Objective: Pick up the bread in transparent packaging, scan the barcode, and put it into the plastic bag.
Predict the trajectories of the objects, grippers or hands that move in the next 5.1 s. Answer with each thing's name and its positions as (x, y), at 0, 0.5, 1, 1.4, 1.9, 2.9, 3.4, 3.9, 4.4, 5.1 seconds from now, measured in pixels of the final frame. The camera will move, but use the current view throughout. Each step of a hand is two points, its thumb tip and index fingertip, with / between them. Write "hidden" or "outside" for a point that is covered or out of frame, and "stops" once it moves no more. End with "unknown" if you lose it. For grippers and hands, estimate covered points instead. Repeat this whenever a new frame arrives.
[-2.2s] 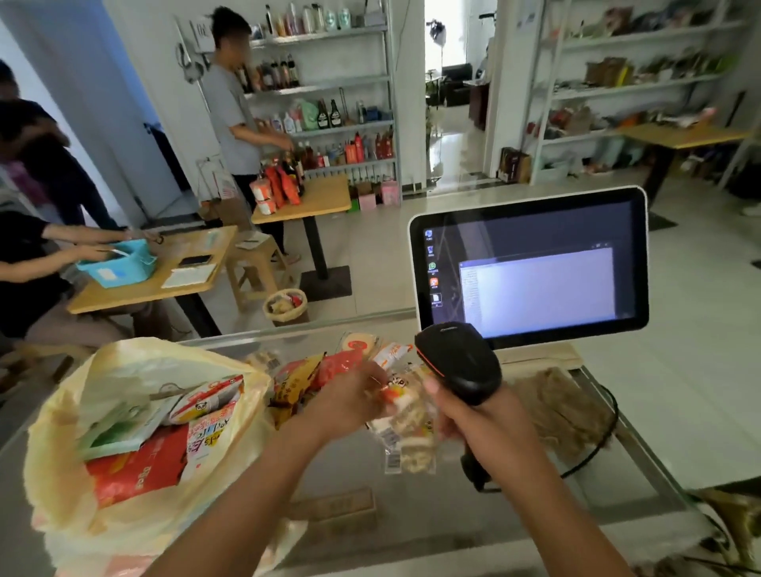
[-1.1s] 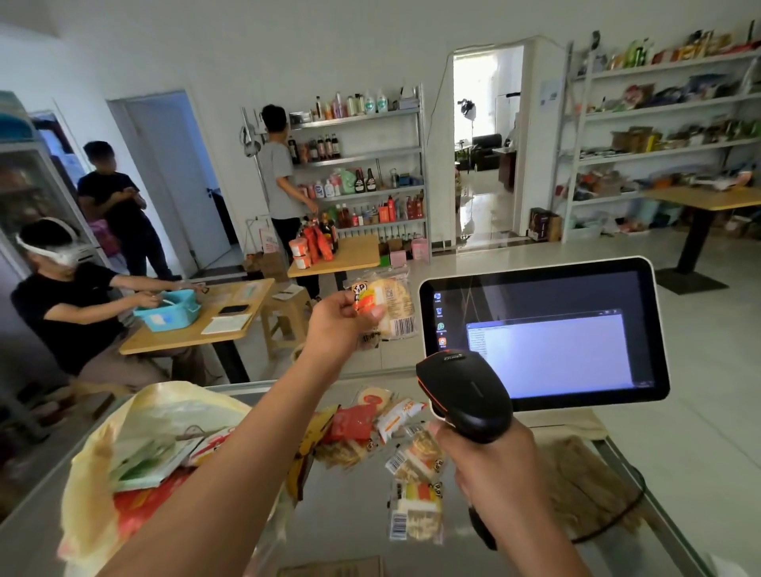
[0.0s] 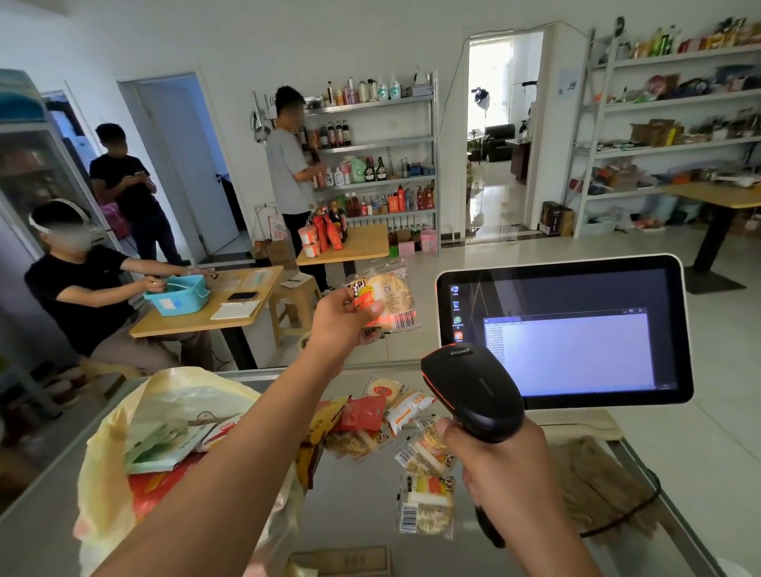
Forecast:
black barcode scanner: (473, 393) (271, 404) (282, 399) (280, 408) (400, 418) (489, 465) (404, 441) (397, 444) (399, 445) (333, 384)
yellow plastic bag: (178, 470) (178, 470) (139, 507) (161, 498) (184, 477) stops
bread in transparent wrapper: (383, 301) (195, 342) (186, 444) (179, 470) (189, 456) stops
bread in transparent wrapper: (427, 504) (427, 504) (427, 504) (427, 504) (427, 504) (429, 502) (350, 348) (352, 342) (354, 340) (245, 321)
left hand: (380, 305)/(376, 296) (195, 358)/(186, 350) (181, 461)/(191, 429) (211, 437)/(223, 429) (353, 434)/(363, 432) (425, 493)/(424, 471) (344, 349)/(346, 347) (349, 342)/(350, 339) (350, 341)/(350, 338) (245, 335)/(234, 322)
right hand: (437, 429)/(447, 437) (233, 440)/(256, 472) (249, 417)/(264, 411) (257, 443)/(262, 427) (365, 434)/(376, 449) (461, 487)/(474, 513) (363, 468)/(381, 479) (361, 468)/(376, 476) (364, 470)/(377, 479) (298, 401)/(314, 394)

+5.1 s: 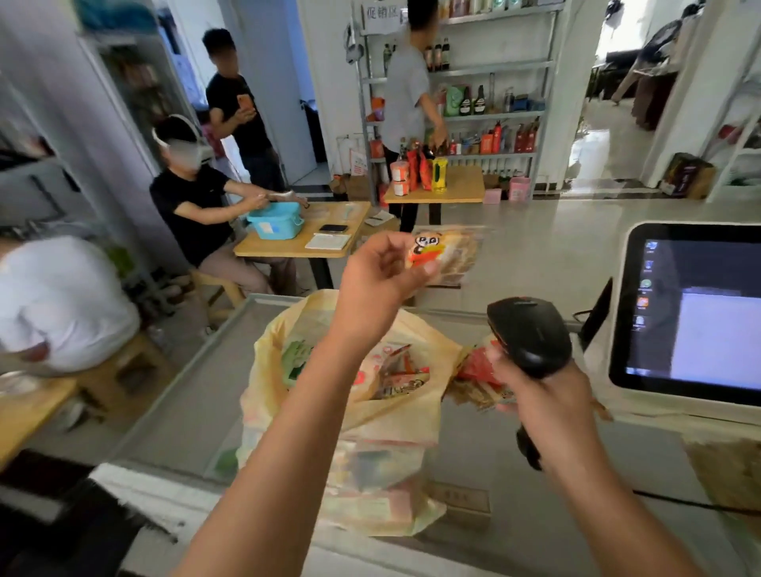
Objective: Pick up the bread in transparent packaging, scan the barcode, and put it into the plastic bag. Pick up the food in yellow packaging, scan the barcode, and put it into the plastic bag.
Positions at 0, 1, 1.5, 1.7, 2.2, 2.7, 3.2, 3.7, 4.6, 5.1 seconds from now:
black barcode scanner: (530, 339) (472, 316) (560, 324) (636, 346) (568, 384) (584, 394) (542, 378) (518, 381) (603, 491) (637, 509)
yellow plastic bag: (357, 416) (349, 418) (343, 405) stops
bread in transparent wrapper: (444, 253) (372, 395) stops
yellow snack packet: hidden hidden hidden hidden hidden hidden (528, 412) (528, 412) (557, 485) (550, 453)
green food sachet: hidden hidden hidden hidden hidden hidden (417, 373) (421, 390) (454, 414) (454, 414)
red snack pouch: (479, 366) (479, 366) (479, 366) (481, 365) (486, 360) (479, 358) (504, 366) stops
yellow and brown snack packet: (451, 364) (451, 364) (451, 364) (451, 364) (428, 358) (407, 353) (466, 377) stops
left hand: (433, 269)/(424, 253) (385, 392)/(396, 366) (495, 313)/(505, 319) (554, 349)/(563, 351) (482, 351)/(460, 338) (476, 344)/(449, 333) (483, 386)/(466, 381) (470, 372)/(452, 370) (526, 509)/(501, 476) (548, 386)/(567, 405)
right hand: (485, 350)/(501, 345) (450, 356)/(452, 352) (516, 342)/(520, 351) (584, 358)/(589, 371) (542, 396)/(546, 407) (562, 408)/(565, 425) (523, 394)/(529, 391) (504, 393)/(512, 374) (569, 509)/(592, 507) (563, 498)/(596, 487)

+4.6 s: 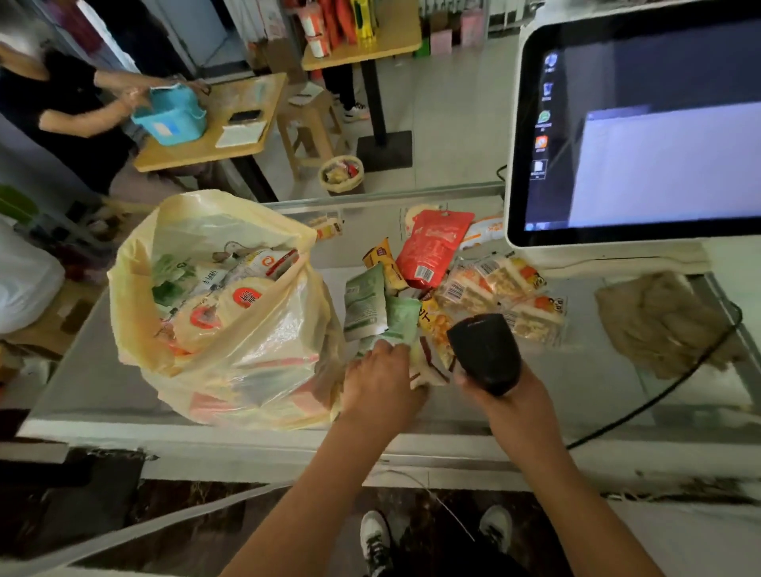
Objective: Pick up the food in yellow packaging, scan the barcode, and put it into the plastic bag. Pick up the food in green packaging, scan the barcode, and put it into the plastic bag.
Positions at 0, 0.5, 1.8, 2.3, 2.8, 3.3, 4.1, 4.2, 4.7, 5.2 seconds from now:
black barcode scanner: (485, 353) (481, 375) (385, 312) (382, 303) (400, 308) (314, 255) (322, 256) (333, 252) (482, 283) (478, 328)
yellow snack packet: (421, 363) (394, 336) (286, 178) (292, 179) (296, 184) (190, 250) (207, 263) (208, 264) (216, 270) (216, 270)
left hand: (426, 379)/(406, 354) (411, 263)/(445, 279) (341, 103)/(324, 161) (349, 110)/(330, 165) (352, 117)/(332, 170) (187, 189)/(194, 190) (232, 207)/(257, 209) (249, 199)/(275, 215) (416, 283)/(426, 284) (408, 330)/(378, 299)
right hand: (455, 375)/(473, 369) (413, 378)/(451, 360) (332, 362)/(360, 345) (344, 345)/(359, 338) (354, 350)/(378, 346) (272, 292)/(290, 289) (287, 290)/(302, 298) (294, 284)/(308, 289) (427, 293)/(437, 303) (439, 340)/(448, 345)

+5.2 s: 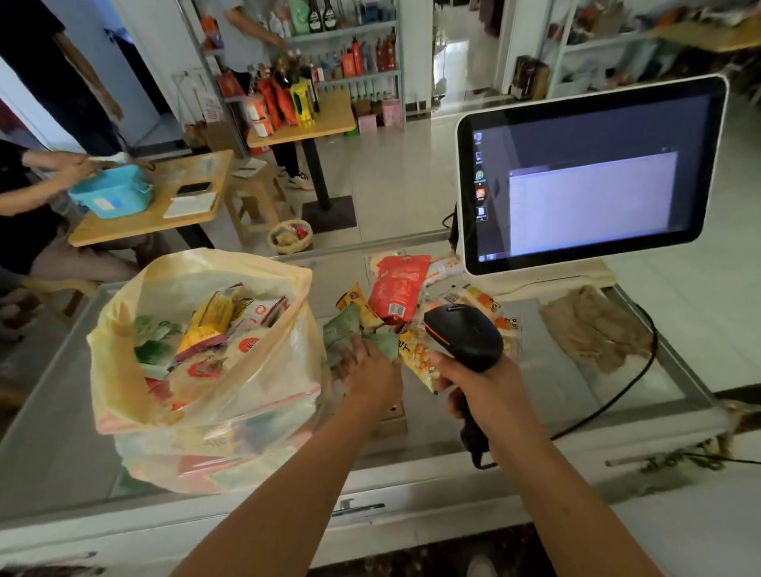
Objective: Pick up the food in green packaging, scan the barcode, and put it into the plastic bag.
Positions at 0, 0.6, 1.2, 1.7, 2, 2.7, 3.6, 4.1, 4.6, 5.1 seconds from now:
black barcode scanner: (464, 338) (529, 281) (505, 270) (498, 244) (485, 243) (365, 308) (368, 318) (346, 293) (314, 275) (323, 270)
yellow plastic bag: (208, 371) (208, 371) (208, 371) (208, 371) (208, 371) (208, 371) (208, 371) (208, 371) (212, 392) (223, 384)
green food sachet: (345, 333) (437, 263) (431, 304) (417, 272) (331, 219) (279, 205) (279, 201) (207, 223) (236, 331) (226, 330)
left hand: (392, 362)/(359, 337) (381, 269)/(393, 239) (442, 268)/(470, 287) (437, 260)/(438, 239) (353, 217)/(345, 199) (296, 174)/(273, 160) (288, 174)/(270, 161) (198, 198)/(194, 192) (235, 342)/(246, 328) (237, 332)/(247, 316)
right hand: (433, 353)/(440, 357) (476, 300)/(495, 288) (469, 325)/(476, 290) (444, 284)/(470, 250) (434, 278)/(449, 263) (316, 345)/(336, 331) (332, 360)/(352, 367) (308, 328)/(321, 330) (297, 319)/(298, 304) (308, 320)/(315, 320)

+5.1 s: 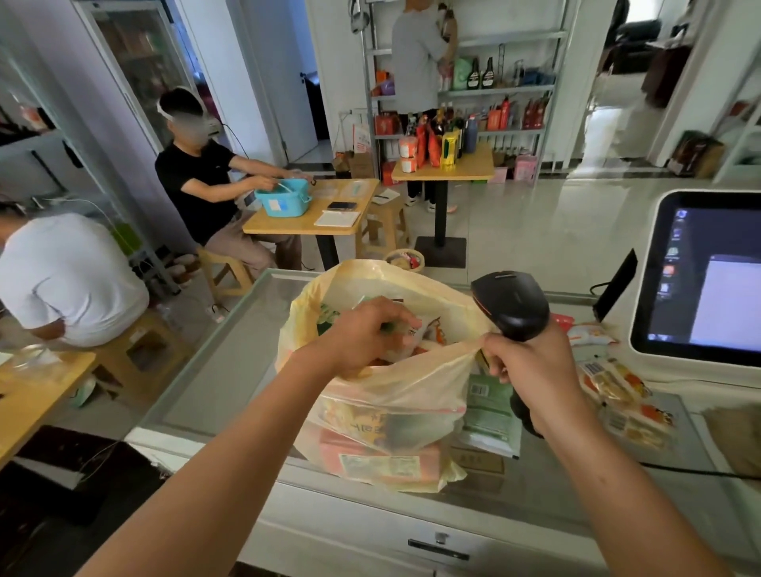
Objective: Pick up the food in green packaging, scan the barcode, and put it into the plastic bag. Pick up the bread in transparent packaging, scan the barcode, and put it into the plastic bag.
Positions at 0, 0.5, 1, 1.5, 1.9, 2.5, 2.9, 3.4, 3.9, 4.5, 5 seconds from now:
black barcode scanner: (511, 306) (649, 295) (655, 406) (676, 381) (709, 372) (731, 367) outside (758, 336) (760, 338) outside (559, 340)
green food sachet: (490, 415) (490, 415) (504, 398) (572, 391) (643, 421) (632, 368) (621, 223) (630, 207) (623, 208) (610, 216) (439, 254)
left hand: (408, 338)/(419, 327) (561, 313)/(577, 313) (528, 442)/(494, 376) (564, 440)/(555, 350) (613, 437)/(665, 377) (649, 342)/(636, 348) (637, 227)/(636, 203) (644, 210)/(648, 195) (646, 210)/(641, 187) (631, 219)/(632, 196) (461, 257)/(454, 237)
right hand: (485, 346)/(491, 348) (593, 308)/(597, 322) (618, 415)/(619, 427) (638, 390)/(643, 379) (671, 392)/(677, 380) (686, 392)/(696, 377) (734, 362)/(753, 387) (699, 362)/(711, 368) (703, 368)/(720, 379) (713, 367)/(729, 382) (520, 368)/(530, 369)

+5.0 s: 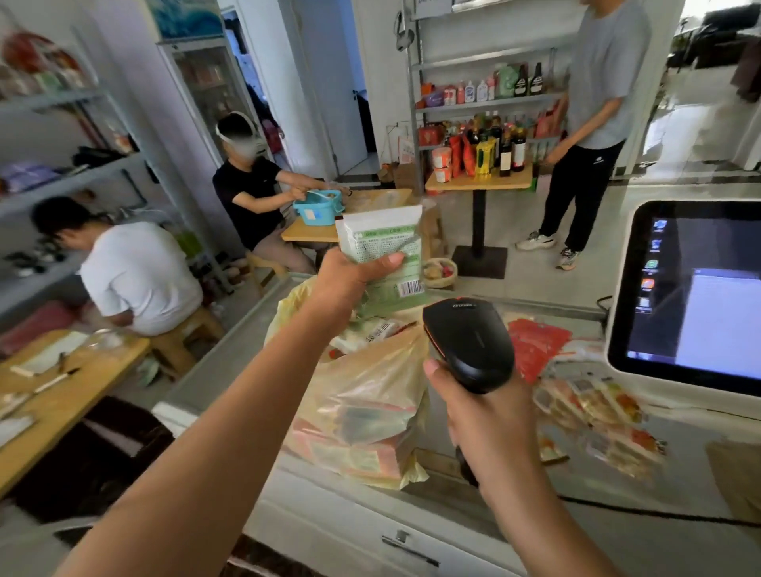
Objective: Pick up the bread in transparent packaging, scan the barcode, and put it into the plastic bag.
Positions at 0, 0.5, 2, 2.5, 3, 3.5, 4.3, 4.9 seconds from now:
black barcode scanner: (470, 345) (432, 305) (444, 202) (444, 287) (428, 283) (445, 287) (576, 396) (550, 356)
yellow plastic bag: (357, 387) (340, 370) (342, 329) (354, 340) (348, 329) (356, 331) (346, 322) (346, 322)
green food sachet: (384, 261) (380, 339) hidden (341, 321) (357, 323) (351, 320) (342, 316) (342, 316)
left hand: (399, 263)/(395, 246) (370, 358)/(389, 329) (255, 227)/(263, 219) (274, 282)/(279, 290) (360, 342)/(379, 297) (371, 342)/(386, 320) (472, 379)/(501, 372) (467, 317)/(451, 300)
right hand: (426, 368)/(442, 371) (401, 321)/(421, 311) (419, 244)/(424, 223) (415, 323)/(418, 318) (409, 320)/(410, 314) (420, 319)/(427, 308) (542, 415)/(558, 426) (524, 361)/(540, 378)

